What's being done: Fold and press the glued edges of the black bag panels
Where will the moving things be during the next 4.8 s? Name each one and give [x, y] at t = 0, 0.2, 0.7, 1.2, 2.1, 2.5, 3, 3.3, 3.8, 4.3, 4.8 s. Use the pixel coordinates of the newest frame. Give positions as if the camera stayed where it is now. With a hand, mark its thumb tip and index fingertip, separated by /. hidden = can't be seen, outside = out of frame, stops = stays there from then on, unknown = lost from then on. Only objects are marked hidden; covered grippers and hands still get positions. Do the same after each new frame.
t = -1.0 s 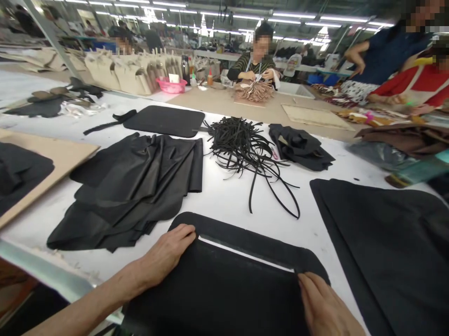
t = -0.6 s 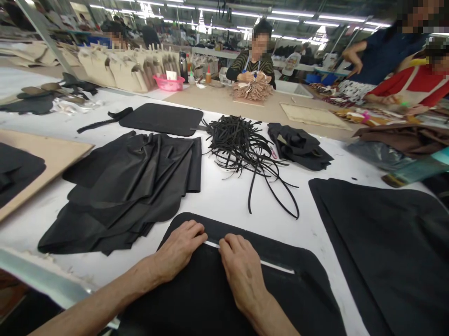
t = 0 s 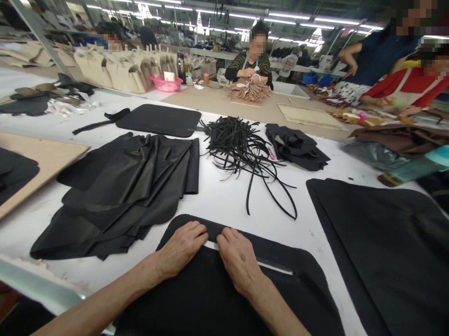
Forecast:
black fabric bag panel: [228, 285] [229, 284] [230, 286] [231, 283] [237, 286] [237, 288] [239, 291] [237, 292] [232, 291] [232, 289] [235, 286]
left hand: [205, 241]/[208, 243] [205, 239]/[208, 242] [205, 235]/[208, 238] [206, 233]/[205, 239] [209, 249]/[218, 248] [210, 255]/[226, 243] [207, 253]/[227, 244] [191, 246]/[206, 236] [226, 263]/[240, 253] [230, 266]/[241, 253] [250, 267]/[276, 259]
right hand: [222, 245]/[221, 250] [218, 248]/[219, 248] [251, 253]/[247, 257] [256, 251]/[252, 258] [259, 245]/[255, 252] [261, 245]/[255, 252] [259, 247]/[256, 254] [258, 247]/[254, 254] [268, 257]/[265, 256] [285, 260]/[284, 266] [289, 262]/[289, 263]

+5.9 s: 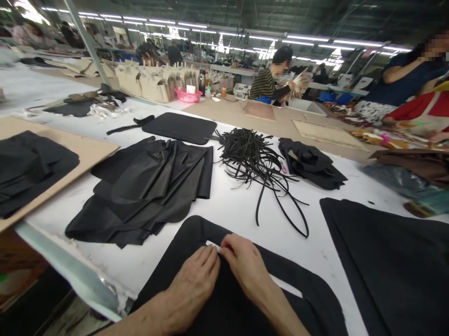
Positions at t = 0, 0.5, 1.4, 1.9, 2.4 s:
black fabric bag panel: [235, 294] [231, 291] [232, 298] [239, 300] [250, 304]
left hand: [213, 277]/[221, 259] [201, 273]/[214, 258] [194, 268]/[213, 257] [194, 268]/[210, 258] [209, 270]/[230, 261]
right hand: [226, 248]/[223, 254] [214, 237]/[213, 241] [261, 242]/[260, 244] [290, 271]/[295, 276] [300, 267]/[296, 263]

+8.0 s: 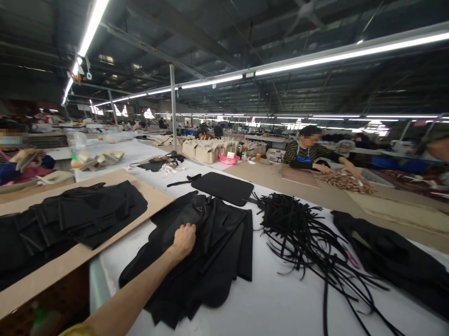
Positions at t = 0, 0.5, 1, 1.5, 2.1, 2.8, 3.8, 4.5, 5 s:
black fabric bag panel: [189, 238] [187, 252] outside outside outside outside outside outside outside
left hand: [198, 230]/[194, 227] [203, 247]/[207, 250] unknown

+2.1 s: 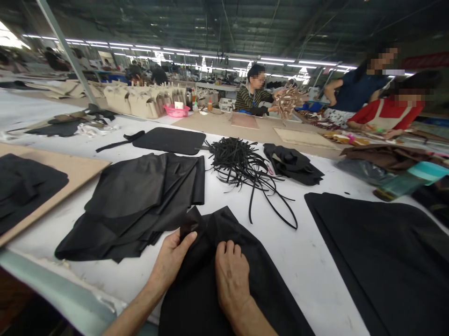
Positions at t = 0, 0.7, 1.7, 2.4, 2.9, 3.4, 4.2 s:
black fabric bag panel: [224, 278] [225, 275] [241, 308] [235, 316] [235, 323] [243, 303] [233, 296]
left hand: [197, 232]/[200, 227] [166, 225]/[166, 226] [192, 242]/[199, 222] outside/[235, 292] [165, 317]/[199, 312] [190, 285]/[199, 275] [219, 232]/[218, 239]
right hand: [231, 255]/[223, 250] [302, 232]/[296, 242] [289, 295]/[287, 268] outside/[258, 307] outside unknown

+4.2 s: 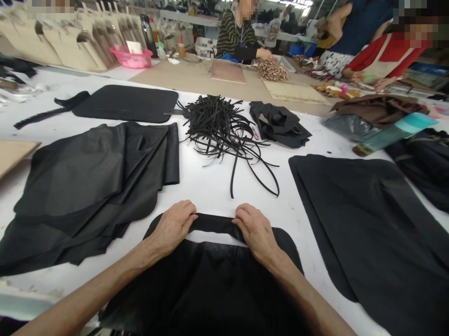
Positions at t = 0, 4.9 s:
black fabric bag panel: [210, 275] [206, 265]
left hand: [195, 215]/[194, 221] [167, 218]/[172, 215]
right hand: [235, 219]/[237, 223] [278, 237]/[270, 233]

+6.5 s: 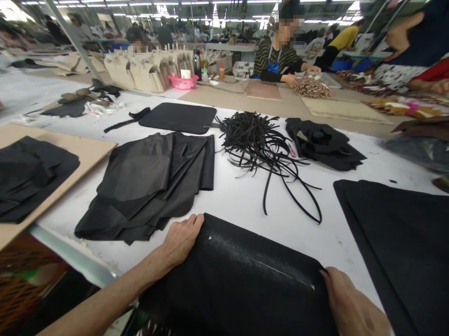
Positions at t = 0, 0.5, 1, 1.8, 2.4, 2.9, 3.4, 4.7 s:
black fabric bag panel: [239, 285] [257, 264] [254, 260] [257, 275] stops
thin black strip: [306, 205] [306, 205] [315, 220] [300, 249] [313, 247] [342, 296] [269, 318] [256, 286]
left hand: [193, 227]/[202, 221] [192, 216]/[206, 211] [245, 226]/[259, 231] [293, 241]/[308, 243] [298, 232]/[316, 232] [342, 289]/[338, 294] unknown
right hand: [323, 282]/[325, 284] [356, 263]/[337, 251] [327, 234]/[324, 241] [313, 267]/[317, 280] [329, 263]/[330, 269] outside outside [324, 311]/[316, 308]

